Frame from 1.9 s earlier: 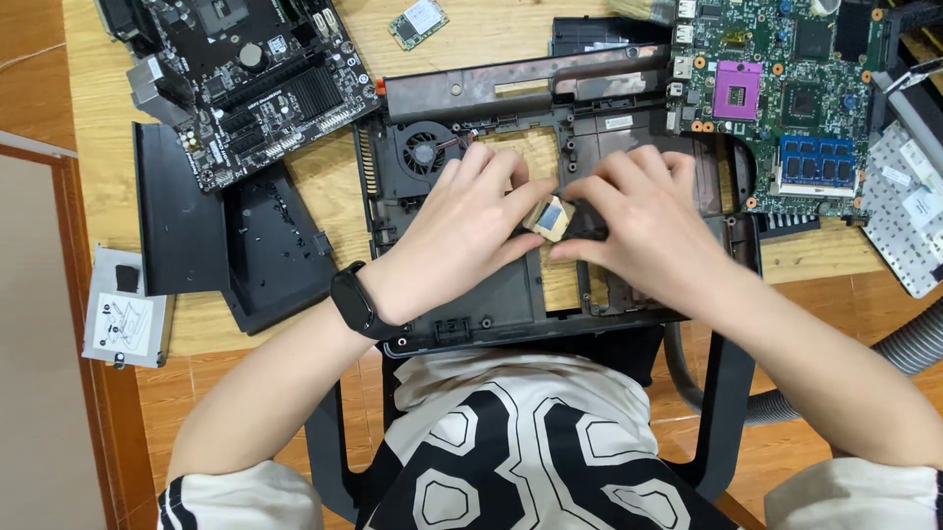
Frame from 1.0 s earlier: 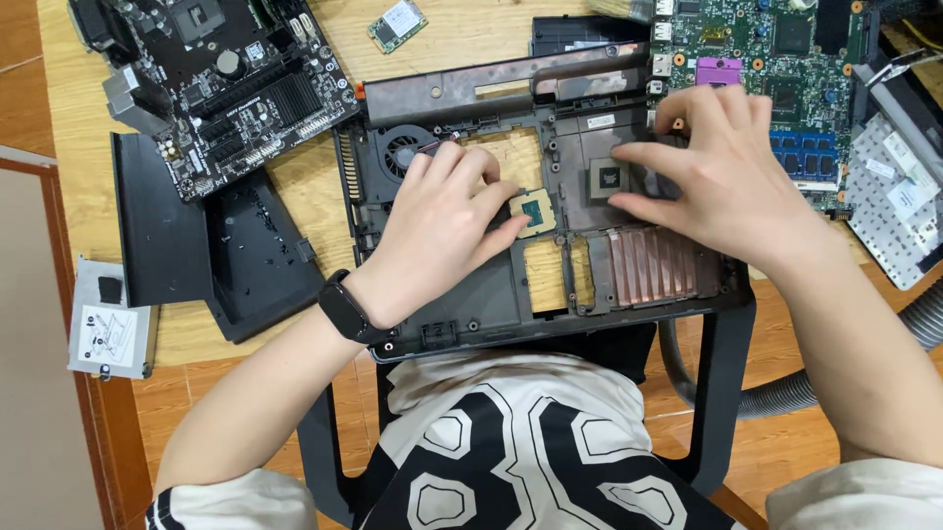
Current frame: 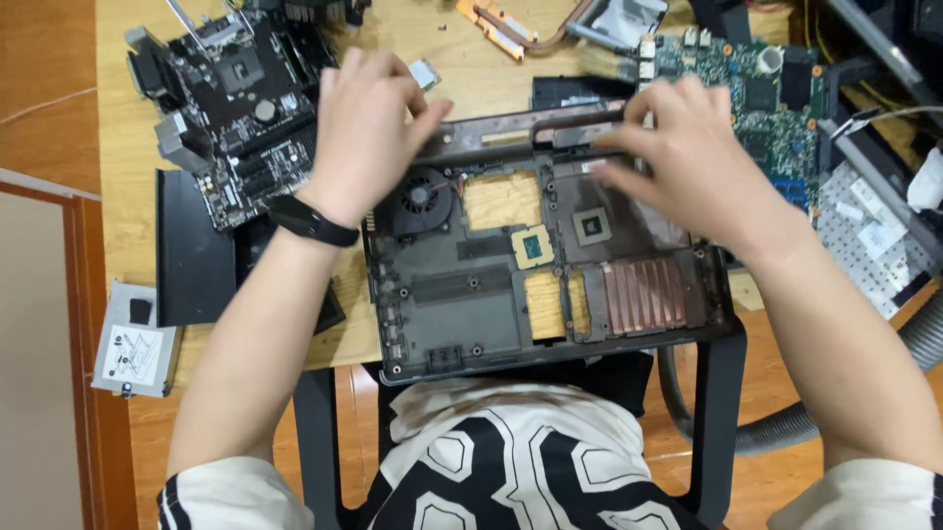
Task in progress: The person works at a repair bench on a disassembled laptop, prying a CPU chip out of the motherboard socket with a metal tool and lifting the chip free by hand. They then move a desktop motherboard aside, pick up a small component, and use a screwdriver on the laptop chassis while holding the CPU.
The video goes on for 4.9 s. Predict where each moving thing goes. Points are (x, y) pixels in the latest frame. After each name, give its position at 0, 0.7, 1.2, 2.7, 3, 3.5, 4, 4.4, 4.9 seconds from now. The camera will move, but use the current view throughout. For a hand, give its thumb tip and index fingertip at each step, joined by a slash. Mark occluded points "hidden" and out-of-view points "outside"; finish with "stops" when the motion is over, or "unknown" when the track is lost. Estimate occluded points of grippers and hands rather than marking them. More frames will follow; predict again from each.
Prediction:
silver precision screwdriver: hidden hidden (623, 96) (716, 159) (737, 144) (830, 157) (884, 144) (931, 133) outside
green laptop motherboard with purple socket: (748, 110) (748, 110) (748, 110) (748, 110) (748, 110) (722, 116) (779, 29) (693, 13) outside
left hand: (441, 105)/(419, 112) (517, 241)/(519, 228) (531, 233)/(516, 197) (447, 14)/(441, 4) (531, 56)/(524, 49) (645, 91)/(590, 125) outside/(650, 19) outside outside
right hand: (596, 188)/(604, 152) (590, 39)/(600, 30) (659, 51)/(645, 74) (705, 152)/(694, 157) (718, 136)/(703, 139) (789, 145)/(819, 137) (940, 39)/(930, 47) (888, 12)/outside outside

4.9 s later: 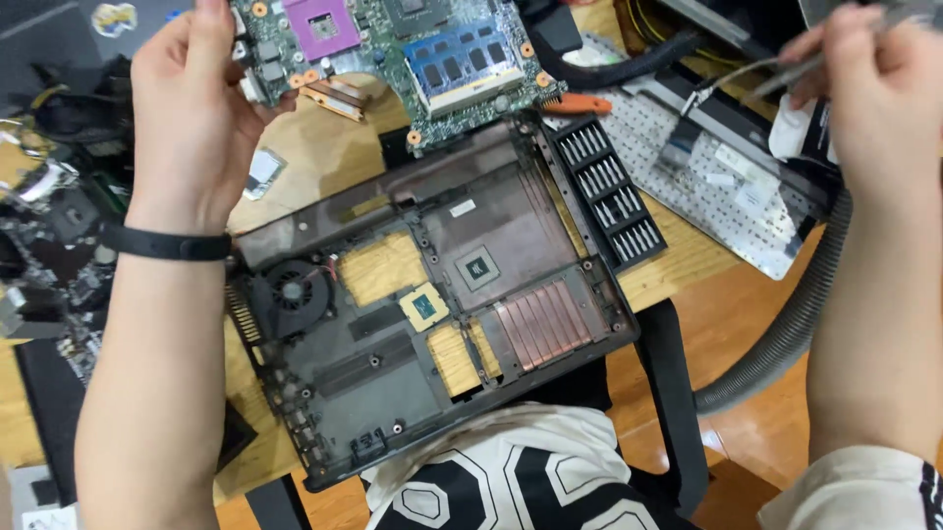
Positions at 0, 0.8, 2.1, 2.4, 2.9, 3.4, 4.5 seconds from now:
silver precision screwdriver: (825, 62) (493, 38) (417, 81) (402, 51) outside outside outside
green laptop motherboard with purple socket: (386, 22) outside (6, 5) (12, 33) (237, 56) (356, 94) (348, 88)
paintbrush with orange handle: (560, 103) (451, 67) (436, 38) (406, 35) (493, 50) stops
small black plastic cover with label: (401, 147) (401, 147) (407, 111) (464, 77) stops
left hand: (204, 1)/(249, 37) outside outside outside (61, 90)/(121, 115) (235, 97)/(260, 126) (188, 250)/(218, 260)
right hand: (856, 3)/(801, 50) (492, 66)/(500, 53) (426, 86)/(433, 66) (394, 69)/(384, 52) outside outside outside

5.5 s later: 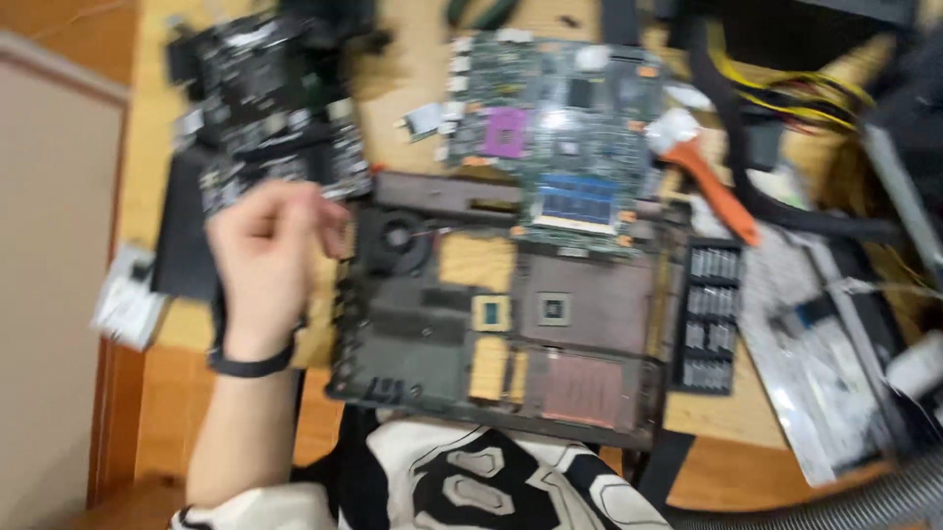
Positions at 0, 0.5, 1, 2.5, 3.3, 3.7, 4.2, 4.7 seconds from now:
silver precision screwdriver: hidden hidden hidden (611, 393) (577, 419) (563, 427) (532, 452) (522, 491)
red screwdriver handle: hidden hidden (757, 422) (532, 379) (498, 416) (484, 434) (448, 457) (443, 467)
red reversible screwdriver shaft: hidden hidden (617, 371) (413, 357) (389, 387) (395, 398) (379, 438) (365, 420)
left hand: (319, 206)/(338, 216) (487, 409)/(463, 394) (457, 422)/(438, 367) (428, 377)/(446, 364) (389, 429)/(412, 412) (385, 447)/(405, 433) (375, 502)/(389, 477) (308, 458)/(347, 438)

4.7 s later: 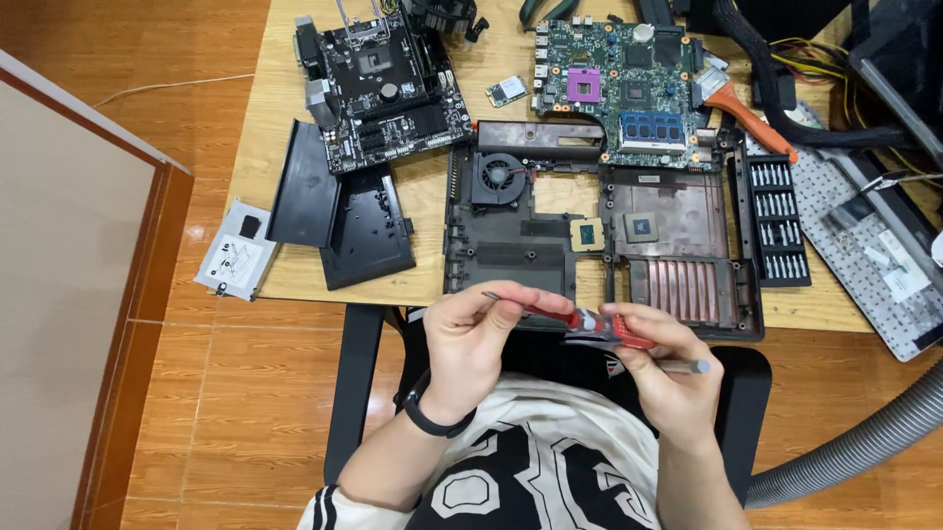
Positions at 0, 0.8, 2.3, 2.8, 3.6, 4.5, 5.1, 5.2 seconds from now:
silver precision screwdriver: (670, 365) (673, 357) (618, 402) (630, 360) (758, 315) (660, 380) (629, 347) (632, 350)
red screwdriver handle: (611, 330) (623, 312) (581, 380) (584, 356) (719, 292) (638, 357) (615, 327) (614, 325)
red reversible screwdriver shaft: (528, 308) (508, 267) (550, 330) (552, 267) (571, 308) (552, 306) (523, 275) (523, 269)
left hand: (515, 302)/(535, 298) (470, 250)/(490, 225) (517, 292)/(545, 312) (547, 275)/(590, 271) (588, 313)/(594, 288) (555, 303)/(574, 296) (501, 266)/(521, 225) (497, 260)/(517, 218)
right hand: (618, 348)/(628, 323) (629, 334)/(642, 305) (571, 382)/(559, 364) (583, 344)/(559, 355) (678, 296)/(677, 271) (596, 347)/(592, 352) (589, 334)/(589, 305) (593, 335)/(591, 302)

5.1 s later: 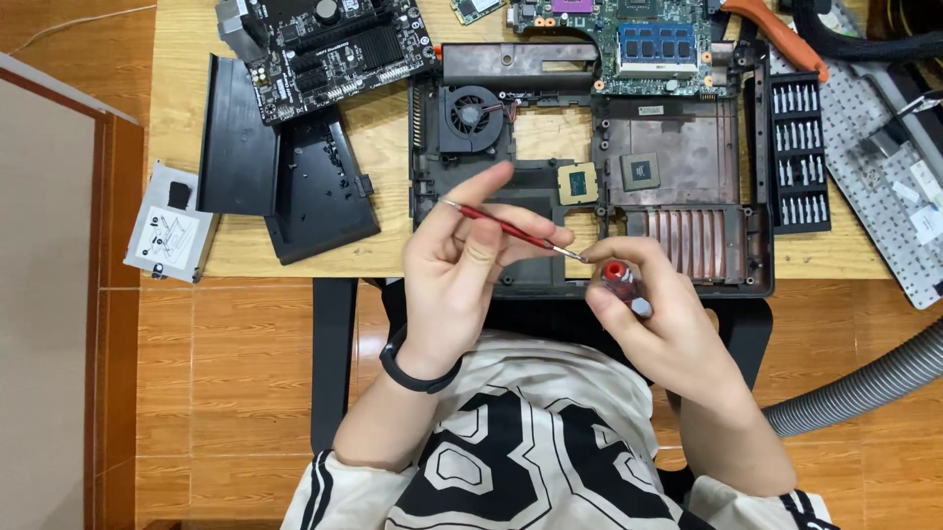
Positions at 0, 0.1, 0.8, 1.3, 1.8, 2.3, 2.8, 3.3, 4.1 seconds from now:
gold CPU chip with teal center: (578, 183) (578, 183) (578, 183) (578, 183) (578, 183) (578, 183) (578, 183) (578, 183) (580, 206)
silver precision screwdriver: (638, 305) (640, 308) (641, 297) (702, 294) (718, 314) (704, 333) (669, 315) (858, 339) (638, 204)
red screwdriver handle: (622, 283) (621, 281) (618, 276) (644, 275) (644, 286) (655, 283) (627, 285) (588, 250) (468, 194)
red reversible screwdriver shaft: (514, 231) (514, 224) (507, 228) (578, 256) (585, 276) (581, 288) (571, 284) (559, 252) (542, 208)
left hand: (487, 223)/(511, 169) (482, 216)/(506, 159) (507, 224)/(508, 163) (571, 270)/(577, 242) (568, 291)/(579, 263) (569, 304)/(564, 283) (581, 305)/(597, 249) (556, 265)/(569, 230) (517, 215)/(517, 193)
right hand: (592, 292)/(593, 258) (597, 293)/(595, 254) (589, 291)/(591, 239) (621, 286)/(619, 240) (633, 299)/(625, 254) (630, 304)/(613, 270) (619, 314)/(603, 260) (785, 294)/(744, 236) (603, 235)/(597, 194)

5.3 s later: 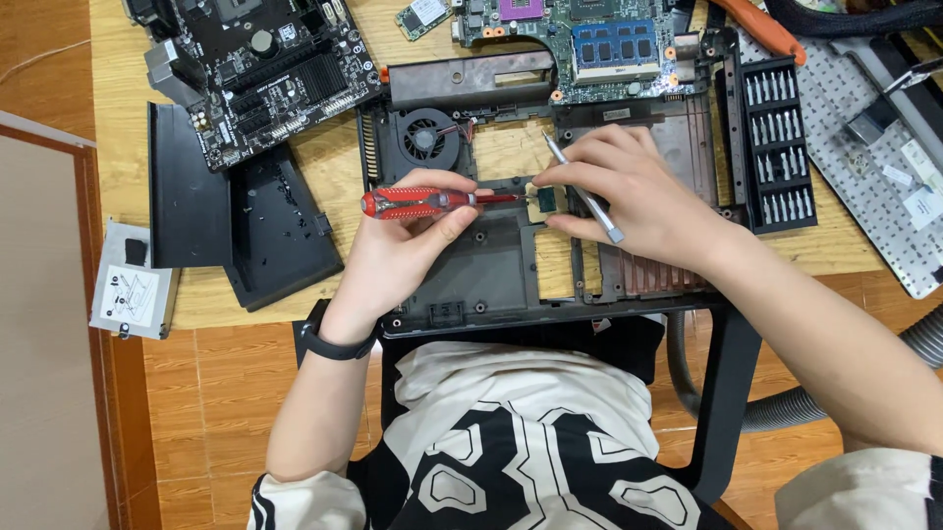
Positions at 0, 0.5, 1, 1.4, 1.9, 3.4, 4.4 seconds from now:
gold CPU chip with teal center: (547, 200) (530, 204) (512, 209) stops
silver precision screwdriver: (584, 191) (563, 199) (544, 204) (631, 173) (600, 205) (588, 200) (589, 200)
red screwdriver handle: (415, 203) (387, 218) (396, 242) stops
red reversible screwdriver shaft: (500, 199) (478, 208) (472, 216) (473, 213) (474, 219) stops
left hand: (470, 213)/(472, 190) (446, 225)/(445, 201) (452, 239)/(449, 214) stops
right hand: (552, 232)/(541, 183) (533, 231)/(522, 187) (518, 237)/(505, 199) (589, 174)/(578, 158) (567, 215)/(553, 209) (552, 219)/(550, 206) (551, 216)/(549, 207)

